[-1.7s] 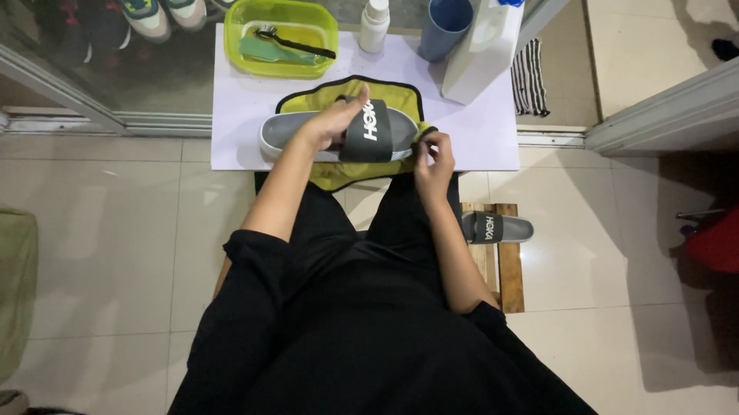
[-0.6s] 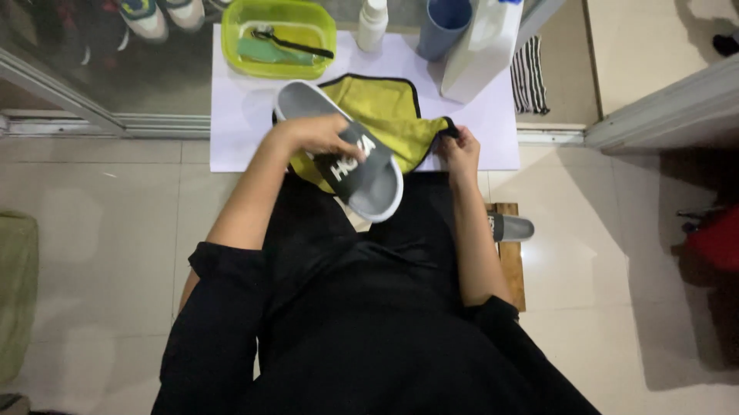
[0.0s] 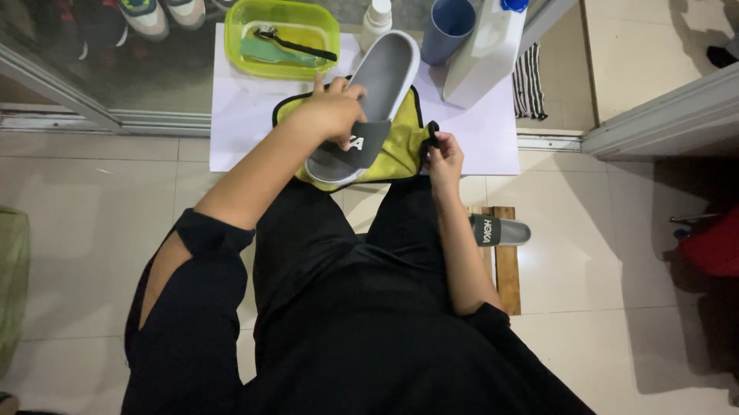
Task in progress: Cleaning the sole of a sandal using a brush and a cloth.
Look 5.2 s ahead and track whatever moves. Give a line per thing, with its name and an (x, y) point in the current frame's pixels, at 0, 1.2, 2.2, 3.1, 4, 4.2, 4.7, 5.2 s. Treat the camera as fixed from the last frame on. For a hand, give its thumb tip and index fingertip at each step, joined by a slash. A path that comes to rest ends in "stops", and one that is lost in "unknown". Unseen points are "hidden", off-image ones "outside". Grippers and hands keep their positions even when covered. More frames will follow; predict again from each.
grey HOKA slide sandal: (367, 106) (370, 127) (369, 127) (371, 127) (371, 124) (368, 128) (368, 116) (375, 123)
yellow and dark grey cloth: (375, 150) (344, 146) (346, 162) (354, 158) (350, 144) (343, 138) (336, 140) (311, 135)
left hand: (347, 150)/(362, 122) (343, 172)/(350, 99) (339, 169)/(351, 105) (344, 173)/(352, 107) (347, 174)/(344, 103) (355, 178)/(348, 108) (369, 166)/(331, 93) (393, 157)/(397, 106)
right hand: (431, 142)/(432, 136) (396, 136)/(391, 133) (411, 131)/(402, 128) (444, 107)/(445, 105) (439, 85)/(438, 84) (431, 108)/(432, 99) (395, 154)/(397, 149) (378, 179)/(376, 175)

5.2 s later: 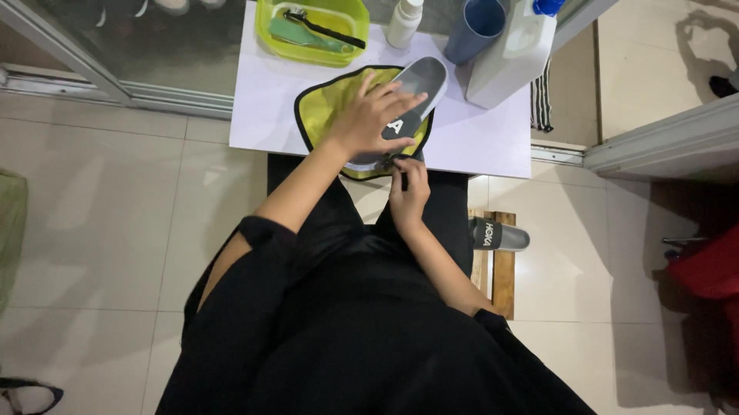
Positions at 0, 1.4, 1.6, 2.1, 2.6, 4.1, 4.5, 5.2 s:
grey HOKA slide sandal: (402, 111) (387, 102) (386, 104) (387, 101) (381, 107) (426, 125) (428, 125) (424, 120)
yellow and dark grey cloth: (341, 115) (340, 117) (341, 118) (341, 119) (337, 122) (380, 127) (363, 137) (369, 142)
left hand: (416, 146)/(426, 95) (413, 121)/(418, 87) (411, 121)/(417, 88) (413, 117)/(415, 83) (286, 142)/(266, 119) (391, 136)/(382, 101) (322, 107)/(322, 96) (343, 139)/(342, 132)
right hand: (399, 167)/(397, 162) (382, 174)/(378, 172) (380, 177)/(379, 174) (397, 165)/(396, 165) (437, 165)/(438, 152) (482, 157)/(495, 125) (503, 196)/(508, 171) (466, 127)/(464, 116)

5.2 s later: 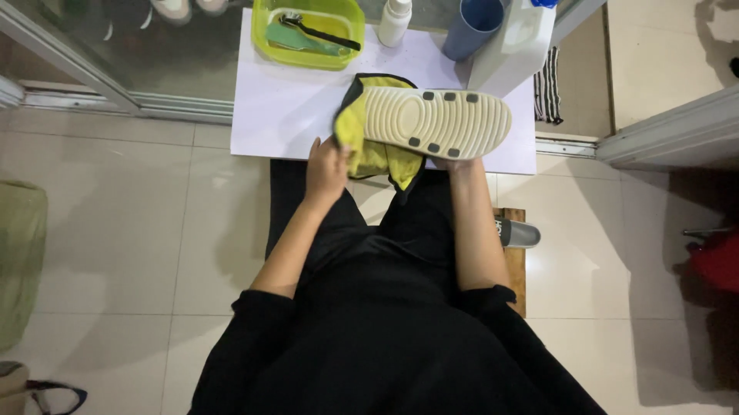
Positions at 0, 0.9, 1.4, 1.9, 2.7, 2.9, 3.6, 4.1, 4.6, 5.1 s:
left hand: (347, 144)/(347, 137) (355, 114)/(354, 100) (326, 139)/(332, 144) (356, 134)/(353, 117) (363, 120)/(359, 105) (360, 133)/(358, 116) (320, 106)/(332, 104) (361, 141)/(360, 128) (337, 145)/(333, 139) (372, 124)/(370, 112)
right hand: (473, 128)/(471, 117) (483, 113)/(500, 111) (481, 118)/(497, 117) stops

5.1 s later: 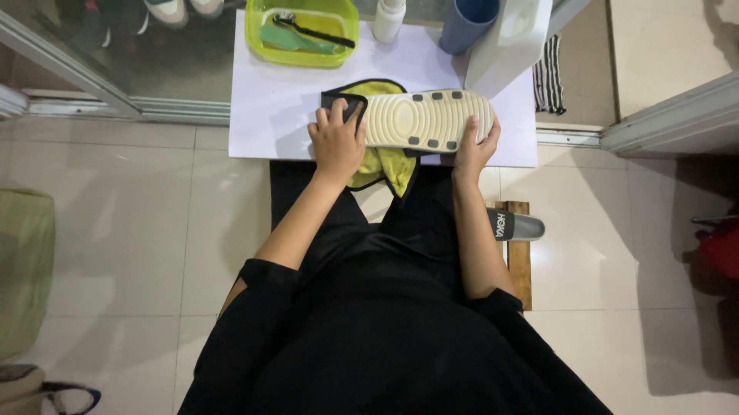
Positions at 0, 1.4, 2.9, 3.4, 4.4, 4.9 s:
yellow and dark grey cloth: (374, 153) (376, 154) (374, 142) (376, 154) (384, 151) (382, 134)
left hand: (363, 121)/(361, 108) (370, 114)/(372, 87) (376, 152)/(374, 121) (368, 107)/(360, 76) (357, 134)/(348, 100) (392, 139)/(403, 108)

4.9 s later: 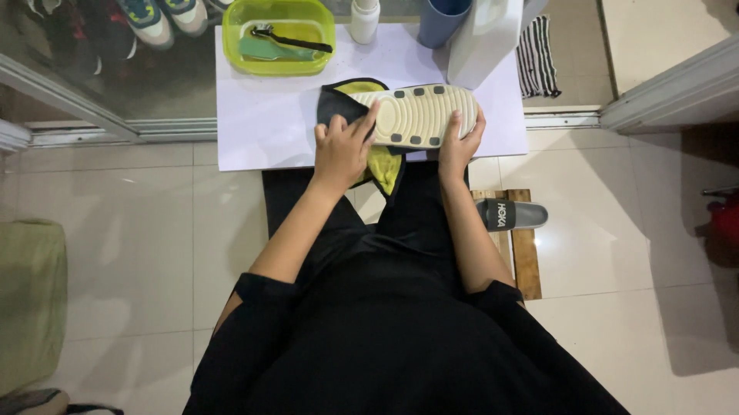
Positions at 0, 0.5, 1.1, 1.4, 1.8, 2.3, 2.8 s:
yellow and dark grey cloth: (363, 133) (359, 148) (357, 132) (356, 137) (360, 130) (358, 144) (327, 145)
left hand: (373, 136)/(380, 104) (334, 123)/(324, 90) (371, 140)/(376, 106) (360, 153)/(359, 123) (381, 128)/(381, 95) (340, 140)/(337, 113) (366, 150)/(341, 95)
right hand: (456, 112)/(478, 105) (455, 111)/(477, 105) (457, 113)/(478, 106) (456, 112)/(478, 107) (454, 112)/(476, 106) (454, 110)/(476, 105) (413, 168)/(440, 162)

